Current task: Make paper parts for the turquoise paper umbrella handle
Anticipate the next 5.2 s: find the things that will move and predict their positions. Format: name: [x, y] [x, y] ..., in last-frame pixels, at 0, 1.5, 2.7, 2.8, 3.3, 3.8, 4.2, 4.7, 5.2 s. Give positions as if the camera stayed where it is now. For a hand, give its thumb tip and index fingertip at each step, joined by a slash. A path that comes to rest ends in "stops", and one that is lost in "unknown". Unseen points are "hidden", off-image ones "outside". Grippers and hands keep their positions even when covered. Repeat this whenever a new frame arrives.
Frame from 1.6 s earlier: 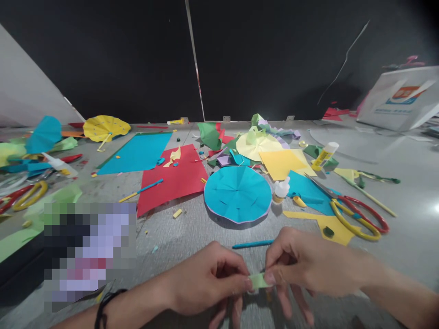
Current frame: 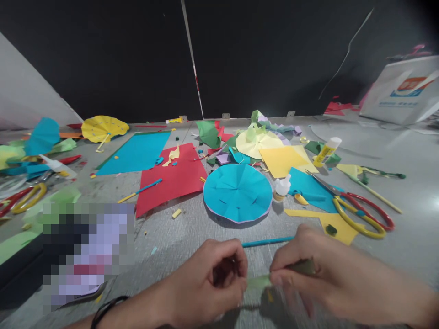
light green paper strip: [259, 282] [264, 265] [228, 301] [223, 296] [245, 305] [236, 306] [234, 308] [227, 309] [220, 313]
left hand: [246, 287]/[241, 284] [257, 268]/[242, 278] [256, 275]/[245, 286] [251, 263]/[242, 278] [254, 257]/[239, 276] [251, 263]/[236, 282] [250, 264]/[234, 285] [246, 259]/[239, 285] [247, 259]/[241, 280]

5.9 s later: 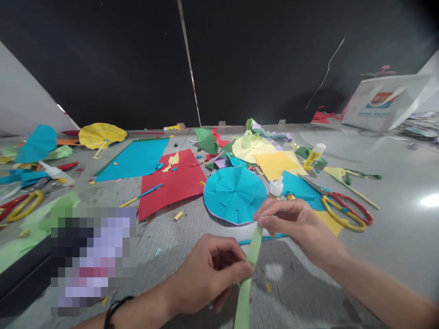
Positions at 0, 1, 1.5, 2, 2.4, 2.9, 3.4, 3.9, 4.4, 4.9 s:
light green paper strip: [246, 285] [261, 273] [244, 281] [238, 298] [236, 299] [255, 278] [268, 263] [297, 228] [239, 245] [245, 270]
left hand: [260, 267]/[243, 277] outside unknown
right hand: [256, 220]/[261, 227] [274, 202]/[277, 207] [256, 232]/[261, 238] [242, 251]/[249, 254] [242, 250]/[250, 253] [266, 211]/[271, 218] [289, 191]/[290, 195] [315, 177]/[316, 183] [236, 200]/[232, 198] [251, 220]/[253, 228]

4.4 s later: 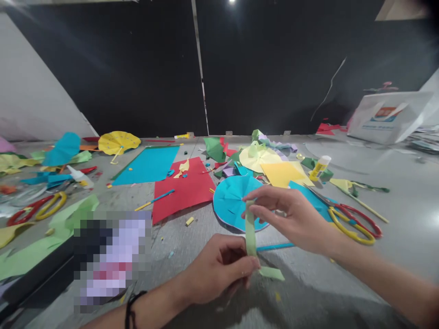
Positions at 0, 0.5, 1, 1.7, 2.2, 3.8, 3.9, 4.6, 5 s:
light green paper strip: [251, 250] [257, 274] [264, 278] [241, 231] [238, 226] [223, 223] [221, 222] [207, 233] [205, 248]
scissors with red and yellow handles: [339, 210] [339, 210] [339, 210] [339, 210] [339, 210] hidden hidden [276, 232] [277, 240]
left hand: [267, 261]/[257, 274] [273, 270]/[249, 292] [273, 275]/[252, 283] [250, 228]/[242, 237] [258, 240]/[252, 239] [254, 240]/[254, 249] [253, 238]/[255, 251] [249, 232]/[253, 237] [258, 251]/[261, 252]
right hand: [248, 208]/[244, 206] [262, 226]/[263, 235] [263, 223]/[264, 234] [250, 262]/[255, 259] [252, 247]/[255, 261] unknown

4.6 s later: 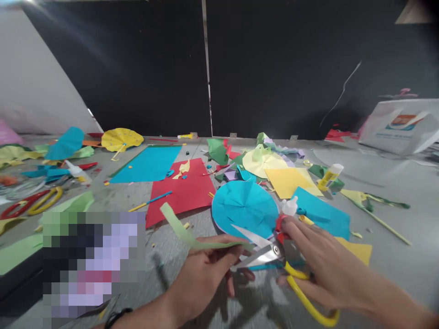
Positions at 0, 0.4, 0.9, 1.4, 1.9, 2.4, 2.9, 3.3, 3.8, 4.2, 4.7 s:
light green paper strip: [200, 244] [198, 261] [197, 257] [200, 255] [202, 253] [202, 253] [203, 245] [197, 260] [196, 261] [196, 260] [197, 257]
scissors with red and yellow handles: [282, 253] [281, 264] [281, 266] [282, 267] [283, 267] [285, 268] [290, 258] [287, 266] stops
left hand: [249, 246]/[252, 252] [258, 271]/[261, 271] [254, 275]/[257, 273] [251, 272]/[258, 277] [252, 271]/[258, 277] [254, 268]/[254, 279] [253, 260]/[250, 261] [254, 271]/[258, 281] [246, 274]/[257, 279] [247, 273]/[257, 275] [250, 271]/[255, 281]
right hand: [276, 271]/[279, 241] [276, 286]/[276, 248] [280, 293]/[279, 256] [281, 295]/[279, 260] [278, 290]/[285, 271] [278, 291]/[293, 278] [283, 283]/[282, 253] [282, 288]/[283, 262] [278, 291]/[282, 259] [278, 290]/[285, 263] [281, 291]/[289, 266]

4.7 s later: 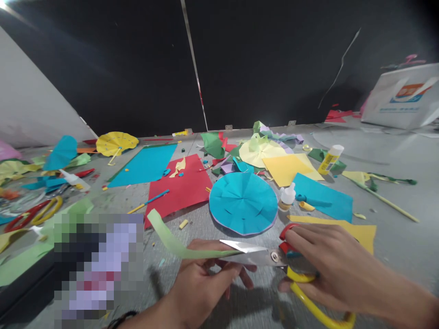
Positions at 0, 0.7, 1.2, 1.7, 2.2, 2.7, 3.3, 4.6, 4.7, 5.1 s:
light green paper strip: [193, 254] [199, 248] [203, 247] [207, 238] [211, 246] [214, 248] [216, 235] [222, 241] [224, 241] [229, 242]
scissors with red and yellow handles: [281, 259] [281, 259] [282, 259] [286, 254] [286, 260] [285, 262] [287, 254] [291, 247] [294, 244] [293, 245]
left hand: [248, 264]/[254, 273] [247, 259]/[251, 271] [252, 260]/[252, 265] [245, 251]/[250, 268] [249, 258]/[251, 279] [250, 261]/[255, 277] [237, 243]/[246, 265] [242, 247]/[247, 270] [244, 246]/[248, 271] [246, 243]/[250, 276]
right hand: [280, 281]/[289, 255] [279, 281]/[293, 261] [276, 278]/[296, 266] [284, 278]/[295, 261] [284, 282]/[291, 262] [285, 288]/[293, 264] [283, 279]/[300, 264] [284, 271]/[297, 257] [282, 265]/[299, 255] [271, 266]/[292, 271]

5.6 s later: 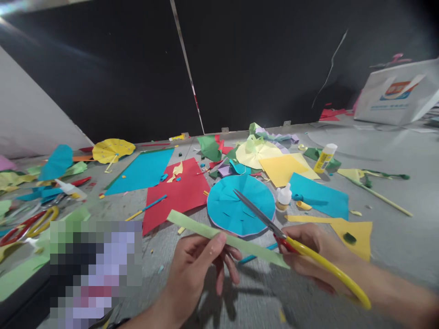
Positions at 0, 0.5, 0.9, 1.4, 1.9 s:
light green paper strip: [228, 240] [233, 245] [235, 252] [226, 241] [218, 245]
scissors with red and yellow handles: [285, 239] [300, 227] [280, 248] [288, 245] [282, 248]
left hand: [234, 237]/[242, 258] [236, 242]/[249, 274] [251, 253]/[260, 285] [250, 252]/[251, 257] [244, 246]/[240, 247]
right hand: [274, 269]/[293, 265] [277, 230]/[292, 236] [269, 262]/[271, 257] [293, 257]/[289, 240] [293, 256]/[286, 237]

